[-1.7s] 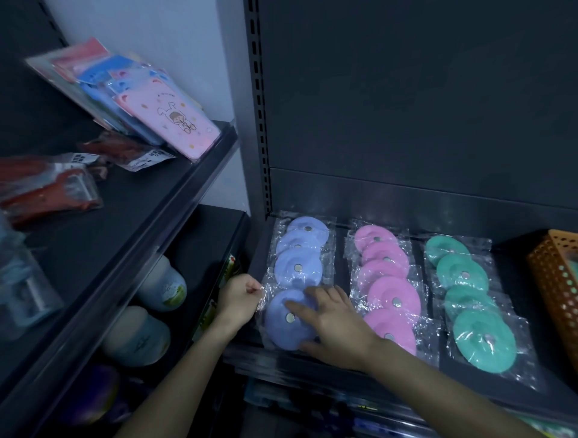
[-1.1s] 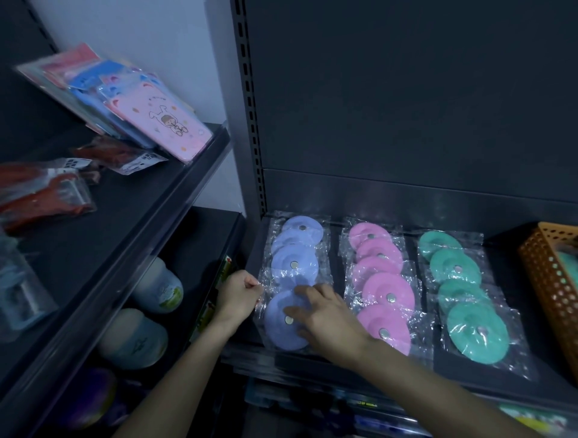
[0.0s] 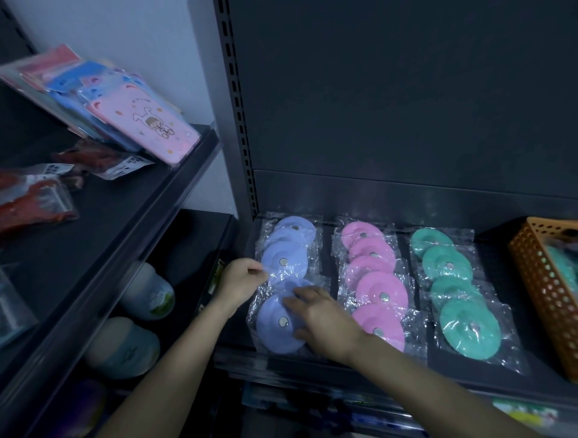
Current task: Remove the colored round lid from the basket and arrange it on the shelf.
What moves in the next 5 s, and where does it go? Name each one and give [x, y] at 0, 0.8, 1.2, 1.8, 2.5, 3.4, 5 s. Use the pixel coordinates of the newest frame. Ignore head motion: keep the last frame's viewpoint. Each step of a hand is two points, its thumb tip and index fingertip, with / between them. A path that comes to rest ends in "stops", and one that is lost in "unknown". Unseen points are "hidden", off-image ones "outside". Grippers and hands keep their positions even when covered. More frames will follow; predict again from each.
left hand: [266, 275]/[267, 271] [258, 273]/[259, 271] [266, 273]/[266, 271] [268, 260]/[257, 239] [282, 258]/[274, 235] [343, 273]/[339, 254] [530, 327]/[511, 292]
right hand: [295, 327]/[280, 293] [307, 301]/[312, 287] [326, 306]/[322, 308] [294, 338]/[290, 284] [287, 336]/[289, 282] [366, 316]/[377, 274] outside

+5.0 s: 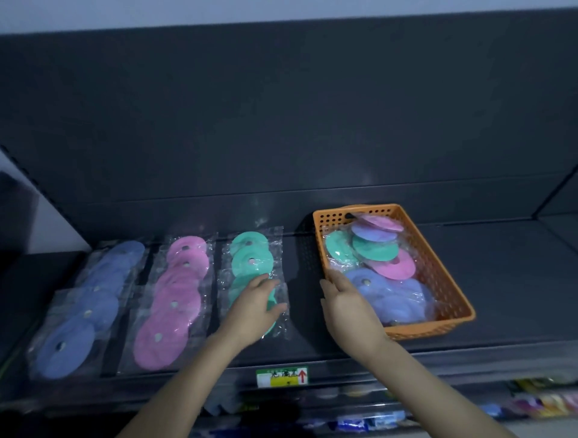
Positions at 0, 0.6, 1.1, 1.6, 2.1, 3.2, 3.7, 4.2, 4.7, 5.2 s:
orange plastic basket: [390, 271] [376, 278] [398, 274] [440, 272] [453, 270] stops
green round lid in wrapper: [375, 247] [375, 247] [375, 247] [375, 247] [375, 247] [429, 241] [412, 233] [325, 277] [268, 320] [260, 316]
left hand: [284, 300]/[279, 273] [338, 273]/[336, 264] [380, 265]/[364, 263] [418, 259]/[404, 243] [440, 238]/[426, 225] [411, 225]/[411, 226] [382, 226]/[384, 228] [296, 265]/[293, 266] [236, 313]/[233, 316] [241, 300]/[228, 288]
right hand: [328, 296]/[318, 279] [402, 277]/[408, 267] [445, 271]/[449, 266] [507, 270]/[493, 261] [497, 257]/[484, 229] [483, 252]/[483, 245] [441, 228]/[444, 207] [345, 277]/[345, 263] [288, 314]/[287, 292] [281, 310]/[275, 287]

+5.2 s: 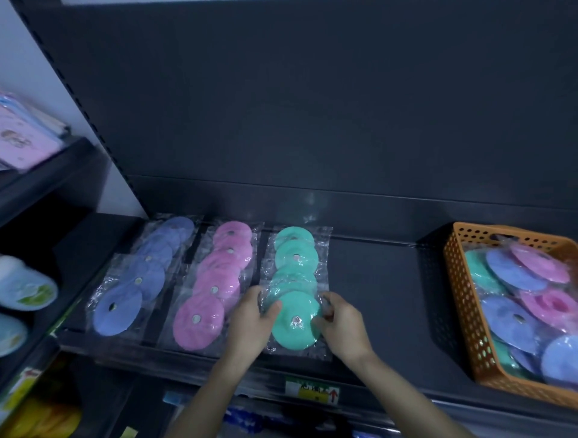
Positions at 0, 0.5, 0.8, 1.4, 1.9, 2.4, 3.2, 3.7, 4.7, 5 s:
pink round lid in wrapper: [540, 263] [540, 263] [540, 263] [540, 263] [534, 263] [517, 252] [467, 254] [453, 245] [434, 247] [403, 232]
pink round lid in wrapper: [553, 307] [553, 307] [553, 307] [553, 307] [553, 307] [553, 307] [538, 307] outside [490, 275] [452, 254]
left hand: [279, 301]/[267, 285] [294, 326]/[277, 283] [291, 328]/[276, 286] [384, 299]/[376, 272] [493, 284]/[491, 259] [512, 274]/[497, 248] [475, 247]/[479, 255] [469, 262]/[466, 242] [455, 259]/[447, 250] [420, 246]/[415, 232]
right hand: [319, 319]/[315, 294] [296, 348]/[315, 291] [310, 338]/[327, 289] [457, 304]/[450, 283] [549, 298]/[556, 273] [573, 276]/[553, 258] [554, 311]/[558, 277] [567, 282]/outside [491, 294]/[476, 285] [500, 272]/[496, 256]

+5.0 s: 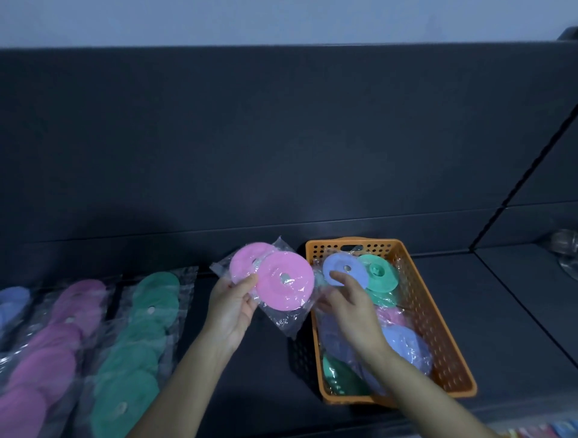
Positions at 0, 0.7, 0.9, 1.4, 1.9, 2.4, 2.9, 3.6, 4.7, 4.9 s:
orange plastic basket: [384, 318] [384, 318] [384, 318] [384, 318] [384, 318] [384, 318] [373, 322] [453, 319] [466, 317] [466, 317]
pink round lid in wrapper: [251, 263] [232, 286] [235, 286] [237, 281] [231, 282] stops
pink round lid in wrapper: [284, 280] [258, 299] [252, 302] [235, 310] [230, 314] stops
blue round lid in wrapper: [336, 339] [336, 339] [336, 339] [336, 339] [336, 339] [336, 339] [336, 339] [336, 339] [426, 265] [387, 257]
blue round lid in wrapper: [402, 349] [402, 349] [402, 349] [402, 349] [402, 349] [402, 349] [402, 349] [402, 349] [474, 299] [432, 280]
left hand: [258, 278]/[257, 263] [227, 280]/[227, 279] [230, 280]/[225, 282] [218, 275]/[208, 278] [239, 317]/[239, 281] [253, 306]/[250, 275] [320, 322]/[317, 271] [407, 315]/[393, 270] [416, 267]/[425, 266] [376, 261]/[384, 265]
right hand: [322, 290]/[322, 274] [285, 293]/[275, 278] [278, 296]/[271, 290] [253, 298]/[257, 300] [262, 299]/[267, 288] [296, 285]/[293, 274] [363, 299]/[365, 301] [447, 326]/[453, 313] [483, 260]/[479, 251] [455, 263]/[452, 249]

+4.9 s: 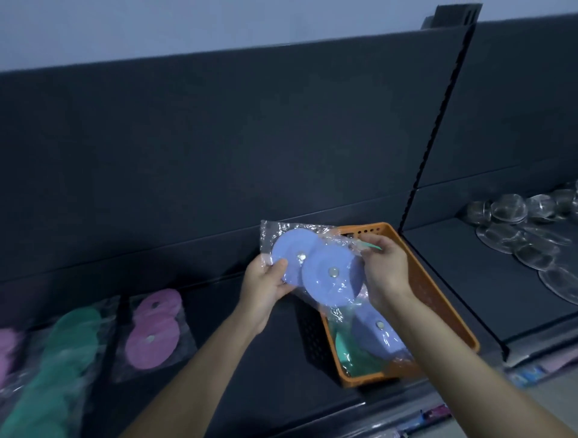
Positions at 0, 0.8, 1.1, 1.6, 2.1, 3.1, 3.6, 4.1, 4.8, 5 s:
blue round lid in wrapper: [297, 256] [238, 285] [241, 288] [241, 289] [238, 286] stops
blue round lid in wrapper: [332, 274] [247, 300] [250, 319] [247, 314] [235, 311] stops
blue round lid in wrapper: [338, 257] [338, 257] [338, 257] [338, 257] [338, 257] [338, 257] [338, 257] [352, 255] [342, 230] [310, 233]
blue round lid in wrapper: [377, 329] [377, 329] [377, 329] [377, 329] [377, 329] [377, 329] [377, 329] [373, 325] [386, 259] [383, 234]
blue round lid in wrapper: [409, 324] [409, 324] [409, 324] [409, 324] [409, 324] [409, 324] hidden hidden [401, 294] [376, 272]
left hand: [284, 262]/[290, 265] [224, 292]/[227, 296] [231, 307]/[215, 295] [203, 298]/[208, 306] [214, 297]/[214, 290] [264, 286]/[258, 263] [346, 280]/[344, 256] [355, 274]/[339, 233] [326, 234]/[323, 239] [294, 237]/[293, 234]
right hand: [360, 251]/[356, 238] [276, 292]/[278, 276] [273, 310]/[278, 302] [244, 334]/[256, 295] [230, 325]/[245, 297] [291, 288]/[295, 268] [372, 333]/[376, 299] [375, 347]/[376, 286] [394, 270]/[411, 271] [388, 247]/[386, 247]

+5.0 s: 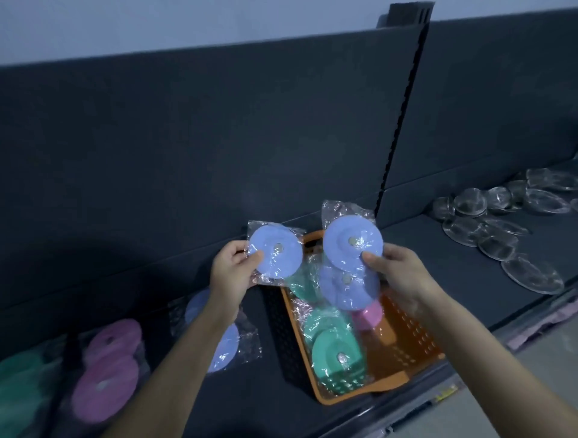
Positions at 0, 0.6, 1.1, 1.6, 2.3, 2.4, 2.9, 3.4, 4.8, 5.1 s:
blue round lid in wrapper: [275, 251] [188, 369] [191, 382] [145, 390] [145, 390] [145, 390] [145, 390] [145, 390] [145, 390] hidden
blue round lid in wrapper: [353, 243] [259, 275] [246, 313] [226, 333] [226, 359] [226, 375] [235, 425] [227, 436] stops
blue round lid in wrapper: [349, 283] [248, 324] [227, 364] [202, 390] [185, 426] [179, 431] [169, 418] [169, 418] [169, 418] hidden
left hand: [261, 253]/[259, 250] [194, 334]/[192, 336] [197, 361]/[195, 326] [204, 372]/[199, 355] [190, 401]/[186, 398] [189, 397]/[186, 396] [194, 395]/[182, 375] [203, 408]/[188, 368] [205, 334]/[202, 314] [265, 322]/[263, 301]
right hand: [359, 256]/[356, 256] [270, 283]/[272, 294] [260, 324]/[256, 331] [245, 340]/[238, 348] [256, 351]/[254, 338] [258, 353]/[246, 345] [249, 388]/[238, 367] outside/[216, 377] [233, 354]/[229, 319] [333, 318]/[329, 296]

